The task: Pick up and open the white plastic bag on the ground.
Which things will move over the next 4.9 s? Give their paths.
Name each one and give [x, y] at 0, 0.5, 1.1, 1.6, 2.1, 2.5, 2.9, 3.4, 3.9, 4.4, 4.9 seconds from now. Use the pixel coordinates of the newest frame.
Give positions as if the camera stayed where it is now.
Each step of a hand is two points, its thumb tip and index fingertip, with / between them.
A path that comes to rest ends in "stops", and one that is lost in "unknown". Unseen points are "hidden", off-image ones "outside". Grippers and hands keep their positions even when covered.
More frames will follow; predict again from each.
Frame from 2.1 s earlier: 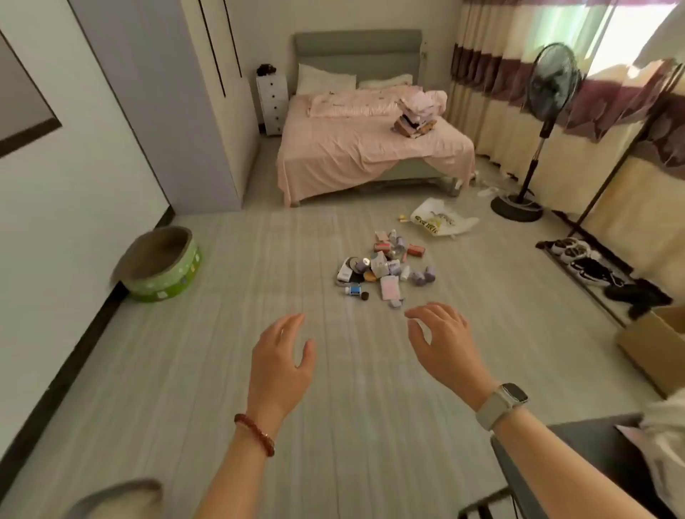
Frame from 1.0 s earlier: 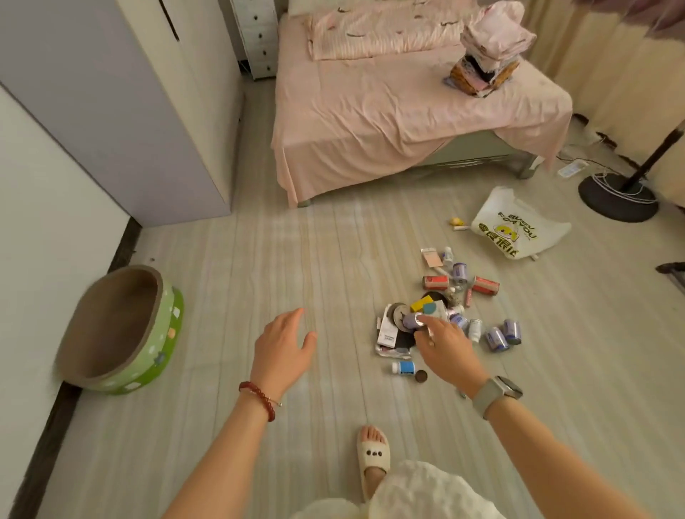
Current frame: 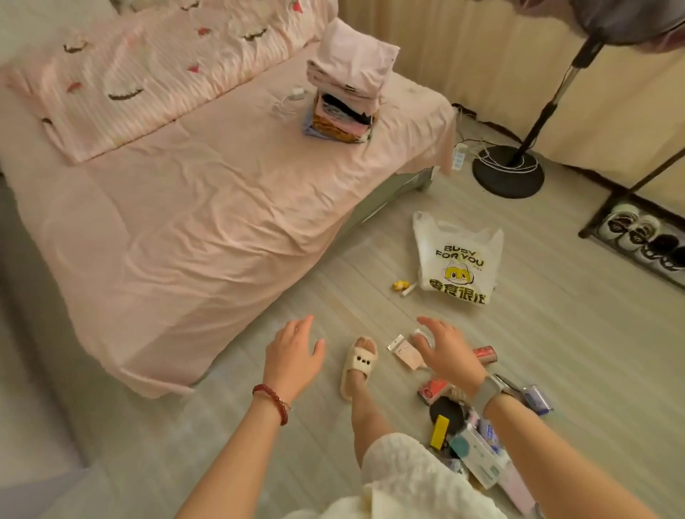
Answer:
white printed plastic bag: [458, 260] [458, 260] [458, 260] [458, 260] [476, 242] [470, 269] [483, 262] [468, 273] [474, 271] [459, 281] [468, 273]
left hand: [320, 337]/[309, 313] [406, 181]/[407, 172] [449, 180]/[450, 180] [448, 242]/[453, 231] [504, 224]/[500, 224] [489, 248]/[489, 250] [496, 236]/[509, 230] [489, 242]/[482, 246] [488, 241]/[489, 244] [478, 243]/[476, 242] [459, 253]/[463, 250]
right hand: [414, 333]/[416, 316] [465, 199]/[467, 197] [478, 213]/[484, 216] [462, 251]/[469, 246] [514, 238]/[510, 242] [506, 258]/[502, 259] [512, 249]/[507, 245] [488, 262]/[488, 263] [487, 262]/[498, 258] [494, 275]/[497, 271] [489, 288]/[491, 286]

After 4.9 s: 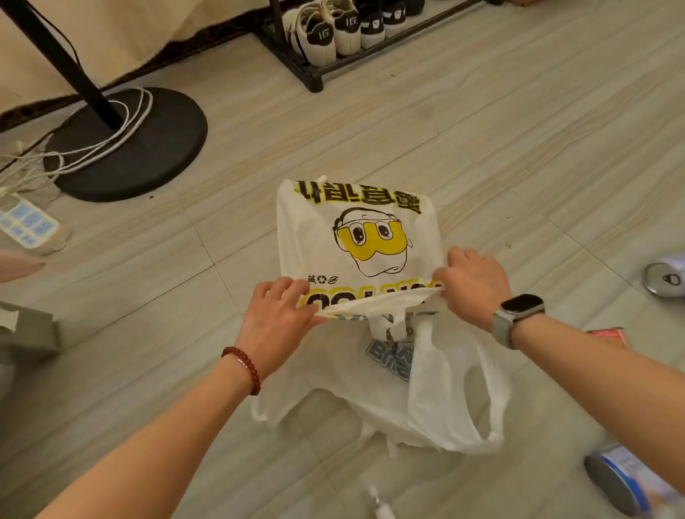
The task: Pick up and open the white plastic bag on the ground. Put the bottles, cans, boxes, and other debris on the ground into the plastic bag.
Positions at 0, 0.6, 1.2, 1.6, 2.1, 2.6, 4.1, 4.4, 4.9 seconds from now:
white printed plastic bag: [375, 316] [405, 335] [388, 377] [455, 345] [527, 257] [529, 251] [527, 242] [521, 244] [521, 244]
red can: [608, 339] [608, 339] [608, 339] [608, 339] [608, 339] [608, 339] [523, 267] [524, 259] [524, 259]
purple can: [628, 480] [628, 480] [628, 480] [628, 480] [628, 480] [628, 480] [596, 468] [592, 487] outside
left hand: [314, 325]/[309, 311] [327, 276]/[333, 289] [364, 293]/[359, 282] [386, 234]/[387, 258] [498, 206]/[492, 214] [518, 232]/[538, 191] [554, 269]/[572, 240] [623, 384]/[648, 370] outside
right hand: [445, 280]/[434, 271] [424, 281]/[410, 270] [409, 264]/[421, 272] [494, 261]/[479, 257] [595, 242]/[589, 205] [677, 306]/[684, 290] [617, 440]/[674, 445] [642, 451]/[684, 467] outside

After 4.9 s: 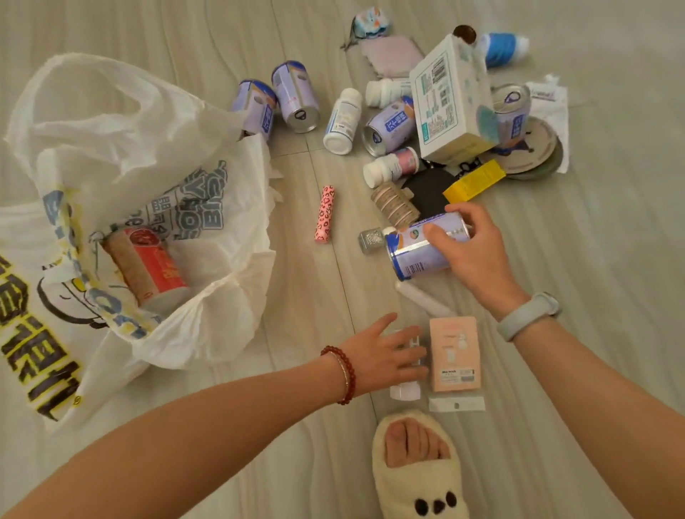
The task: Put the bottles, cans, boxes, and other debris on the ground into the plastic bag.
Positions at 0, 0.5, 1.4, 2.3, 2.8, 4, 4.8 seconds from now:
white printed plastic bag: [139, 230] [139, 230] [139, 230] [139, 230] [139, 230] [145, 229] [196, 175]
purple can: [428, 245] [351, 206] [265, 189] stops
white pill bottle with barcode label: [406, 375] [228, 187] [196, 222] stops
pink leopard-print tube: [324, 214] [324, 214] [324, 214] [331, 196] [201, 216] [227, 254] [227, 254]
translucent white tube: [425, 300] [425, 300] hidden [390, 261] [256, 194] [194, 214] [194, 214]
left hand: [380, 372]/[401, 369] [222, 212]/[188, 167] [208, 242]/[213, 231] [320, 214]/[318, 200] [196, 221]/[195, 229] [289, 305]/[309, 275] [236, 269]/[213, 270]
right hand: [425, 225]/[440, 207] [344, 178]/[365, 166] [341, 237]/[333, 227] [386, 269]/[388, 255] [257, 214]/[254, 203] [248, 178]/[256, 190] [307, 132]/[309, 139]

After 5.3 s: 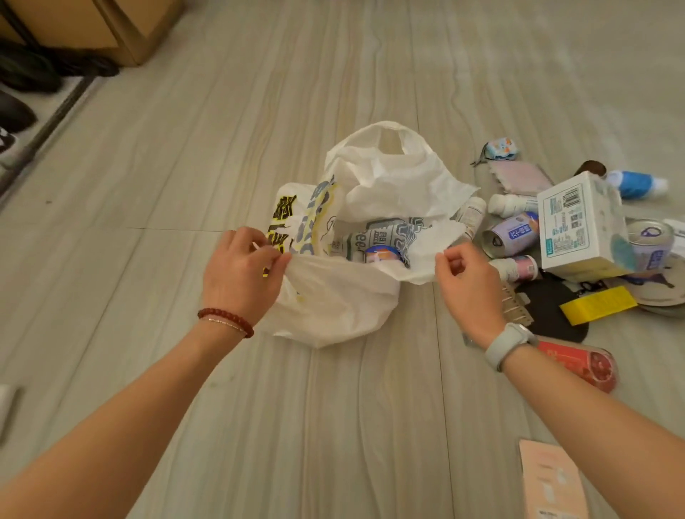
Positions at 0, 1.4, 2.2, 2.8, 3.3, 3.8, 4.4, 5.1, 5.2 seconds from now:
flat peach packet: [553, 482] [463, 251] [400, 227] stops
red can: [576, 364] [576, 364] [552, 355] [565, 358] [409, 227] [360, 231] stops
brown twine spool: [514, 306] hidden [515, 319] [505, 305] [408, 279] [331, 259] stops
white bottle with pink label: [514, 269] [514, 269] [514, 269] [514, 269] [514, 269] [514, 269] [505, 269] [508, 313] [501, 310]
small yellow box: [598, 305] [598, 305] [598, 305] [598, 305] [598, 305] [598, 305] [592, 303] [572, 323] [556, 319]
left hand: [283, 250]/[275, 260] [393, 220]/[376, 196] [482, 323]/[535, 293] [529, 323]/[524, 273] [380, 229]/[363, 200] [282, 230]/[275, 219] [497, 282]/[508, 257] [527, 309]/[516, 282] [534, 304]/[515, 276]
right hand: [439, 253]/[440, 259] [497, 237]/[499, 222] [540, 369]/[556, 319] [547, 357]/[566, 342] [401, 219]/[416, 215] [375, 242]/[363, 230] [577, 301]/[594, 301] [573, 322]/[578, 328] [564, 318]/[568, 316]

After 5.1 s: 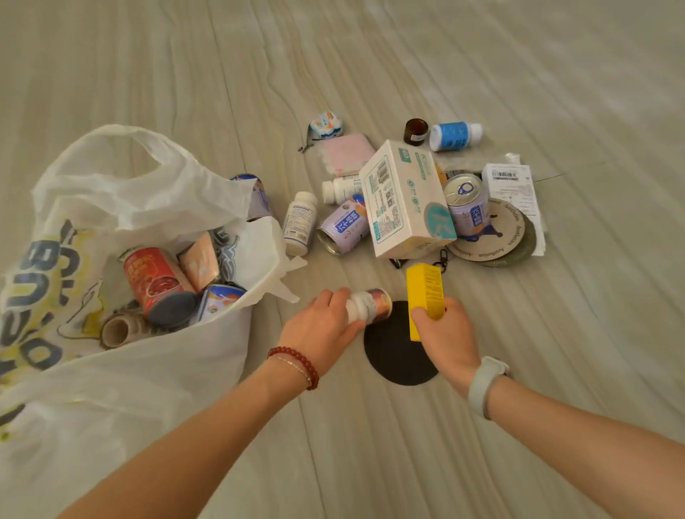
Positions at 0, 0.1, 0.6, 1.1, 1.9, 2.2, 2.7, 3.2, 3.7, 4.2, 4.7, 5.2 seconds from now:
white bottle with pink label: [367, 307] [349, 315] [109, 273] hidden hidden hidden hidden hidden hidden hidden hidden hidden
small yellow box: [425, 300] [404, 305] [194, 269] [177, 257] stops
purple can: [344, 226] [344, 226] [344, 226] [344, 226] [349, 227] [356, 291] [91, 274] [97, 302] [90, 300] stops
black round coaster: [402, 344] [402, 344] [402, 344] [387, 350] [398, 348] [395, 361] [225, 254] [168, 287] stops
left hand: [363, 314]/[350, 283] [350, 319]/[330, 287] [82, 282]/[56, 266] [262, 323]/[263, 299] [353, 246]/[334, 214] [360, 308]/[344, 256] [91, 283]/[34, 240] [117, 326]/[112, 311] [148, 455]/[165, 408] outside outside outside
right hand: [415, 307]/[422, 311] [399, 312]/[402, 309] [168, 272]/[175, 278] [373, 343]/[383, 291] [386, 359]/[398, 305] [400, 344]/[390, 308] [243, 219]/[232, 195] [214, 320]/[203, 294] [230, 430]/[210, 414] outside outside outside

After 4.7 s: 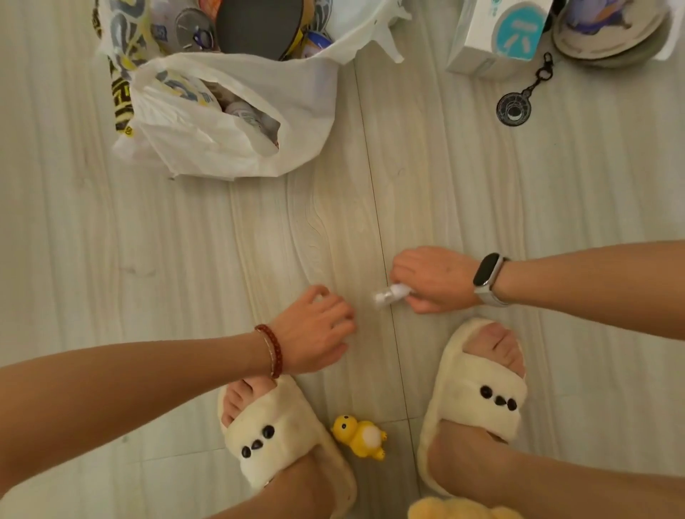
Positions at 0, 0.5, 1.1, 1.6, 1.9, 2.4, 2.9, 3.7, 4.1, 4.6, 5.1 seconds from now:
white printed plastic bag: [230, 86] [230, 86] [230, 86] [230, 86] [230, 86] [230, 86] [230, 86] [230, 86] outside outside outside
small white spray bottle: [393, 294] [371, 273] [334, 28] [216, 18] stops
yellow toy figure: [360, 437] [371, 436] [284, 98] [215, 68] [180, 53] stops
white pill bottle with blue-lined label: outside outside outside outside outside outside outside [232, 15] stops
white and teal box: [499, 37] [499, 37] [499, 37] [499, 37] [499, 37] [475, 19] [476, 22] outside outside outside outside
left hand: [344, 348]/[346, 331] [339, 454]/[345, 421] [282, 105]/[259, 80] outside [355, 23]/outside outside outside outside outside outside outside
right hand: [408, 293]/[409, 286] [383, 273]/[381, 264] [328, 21]/[328, 11] outside [448, 14]/outside [467, 7]/outside [465, 22]/outside outside outside outside outside

